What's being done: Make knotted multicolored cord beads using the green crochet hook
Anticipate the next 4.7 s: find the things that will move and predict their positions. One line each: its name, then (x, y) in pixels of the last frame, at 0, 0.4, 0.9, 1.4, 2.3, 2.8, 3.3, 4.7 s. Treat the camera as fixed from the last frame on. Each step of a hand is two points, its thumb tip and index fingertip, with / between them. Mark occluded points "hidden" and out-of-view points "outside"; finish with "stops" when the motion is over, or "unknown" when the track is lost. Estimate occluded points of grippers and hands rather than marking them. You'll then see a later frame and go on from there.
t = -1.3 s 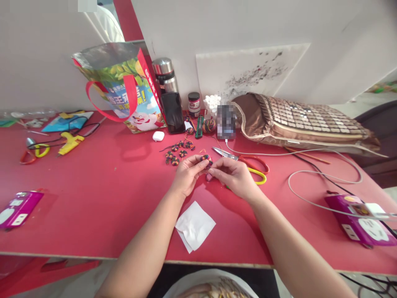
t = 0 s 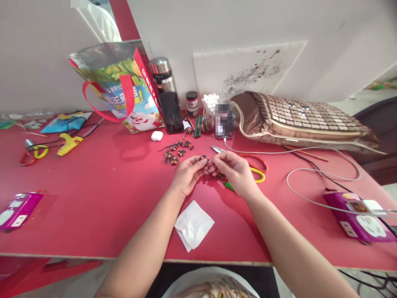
right hand: (213, 158)/(214, 164) (213, 163)/(209, 165) (213, 165)/(207, 169) (214, 164)/(208, 162) (213, 163)/(211, 165) (214, 163)/(213, 165) (213, 165)/(209, 166) (210, 164)/(213, 163)

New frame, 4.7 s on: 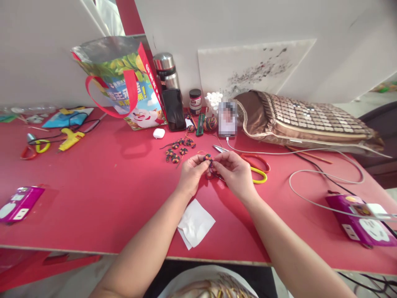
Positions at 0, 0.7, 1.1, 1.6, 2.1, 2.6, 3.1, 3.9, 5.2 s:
knotted multicolored cord bead: (208, 158) (212, 160) (211, 162) (207, 159) (210, 162) (207, 162) (218, 158) (215, 163) (204, 158)
left hand: (214, 161)/(209, 163) (214, 162)/(213, 161) (219, 163)/(213, 162) (211, 161)/(207, 161) (215, 166)/(210, 162) (214, 163)/(208, 163) (210, 161)/(206, 161) (216, 168)/(221, 157) (206, 157)/(202, 149)
right hand: (213, 162)/(216, 162) (216, 160)/(218, 162) (216, 161)/(216, 166) (212, 163)/(212, 156) (214, 164)/(216, 162) (215, 162)/(216, 159) (218, 161)/(219, 154) (217, 157)/(220, 156) (215, 167)/(217, 167)

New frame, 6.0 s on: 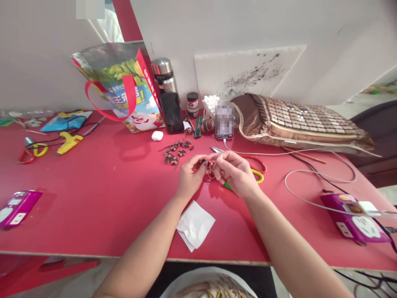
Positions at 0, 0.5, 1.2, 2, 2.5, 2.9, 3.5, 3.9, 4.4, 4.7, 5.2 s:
left hand: (208, 162)/(211, 158) (207, 166)/(211, 166) (205, 164)/(208, 162) (211, 168)/(209, 166) (211, 167)/(208, 165) (209, 169)/(209, 170) (207, 162)/(208, 168) (213, 167)/(210, 167) (210, 169)/(210, 166) (210, 166)/(207, 164) (208, 162)/(203, 158)
right hand: (218, 158)/(218, 164) (219, 156)/(223, 164) (216, 159)/(220, 166) (213, 167)/(215, 171) (216, 167)/(215, 170) (215, 173)/(218, 176) (216, 171)/(215, 174) (215, 171)/(214, 174) (215, 173)/(216, 176) (216, 167)/(217, 171) (209, 169)/(212, 159)

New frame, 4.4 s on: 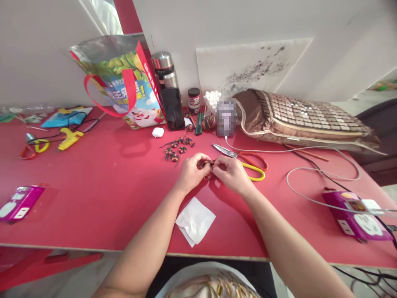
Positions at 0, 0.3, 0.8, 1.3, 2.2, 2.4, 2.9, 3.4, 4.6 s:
left hand: (211, 166)/(210, 163) (211, 163)/(208, 161) (209, 159)/(203, 154) (210, 159)/(210, 155) (209, 161)/(205, 154) (206, 159)/(205, 159) (212, 169)/(214, 164) (214, 168)/(214, 162) (215, 166)/(212, 165)
right hand: (215, 170)/(216, 173) (217, 164)/(218, 168) (209, 165)/(212, 156) (218, 160)/(213, 158) (216, 161)/(215, 166) (222, 159)/(218, 162) (221, 156)/(222, 160) (221, 155)/(223, 158) (214, 156)/(219, 163)

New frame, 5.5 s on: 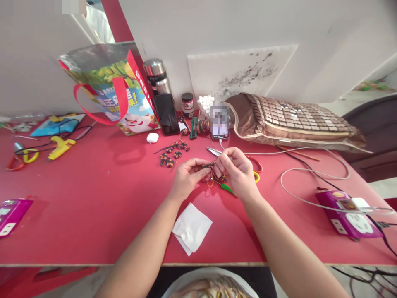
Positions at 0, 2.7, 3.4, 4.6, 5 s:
knotted multicolored cord bead: (205, 166) (195, 160) (188, 153) (193, 157) (190, 157)
green crochet hook: (227, 189) (227, 189) hidden (213, 157) (209, 159)
left hand: (213, 170)/(208, 165) (196, 162)/(196, 158) (191, 155)/(191, 151) (194, 158)/(194, 157) (192, 157)/(192, 156)
right hand: (221, 155)/(224, 160) (237, 218)/(231, 210) (238, 194)/(226, 191) (211, 155)/(214, 157) (215, 154)/(208, 158)

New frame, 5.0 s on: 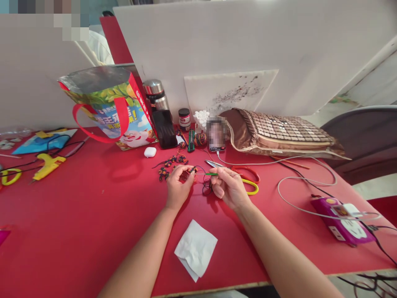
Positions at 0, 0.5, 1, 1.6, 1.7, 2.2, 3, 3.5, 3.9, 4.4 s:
green crochet hook: (214, 175) (216, 176) (219, 178) (224, 175) (226, 177) (224, 181) (225, 182) (223, 182) (222, 181) (228, 178)
right hand: (219, 168)/(211, 172) (215, 171)/(214, 176) (215, 170)/(220, 176) (217, 172)/(218, 172) (217, 173)/(219, 173) (215, 177)/(212, 175) (216, 177)/(213, 176) (214, 178)/(211, 177) (214, 177)/(211, 175) (223, 169)/(223, 184)

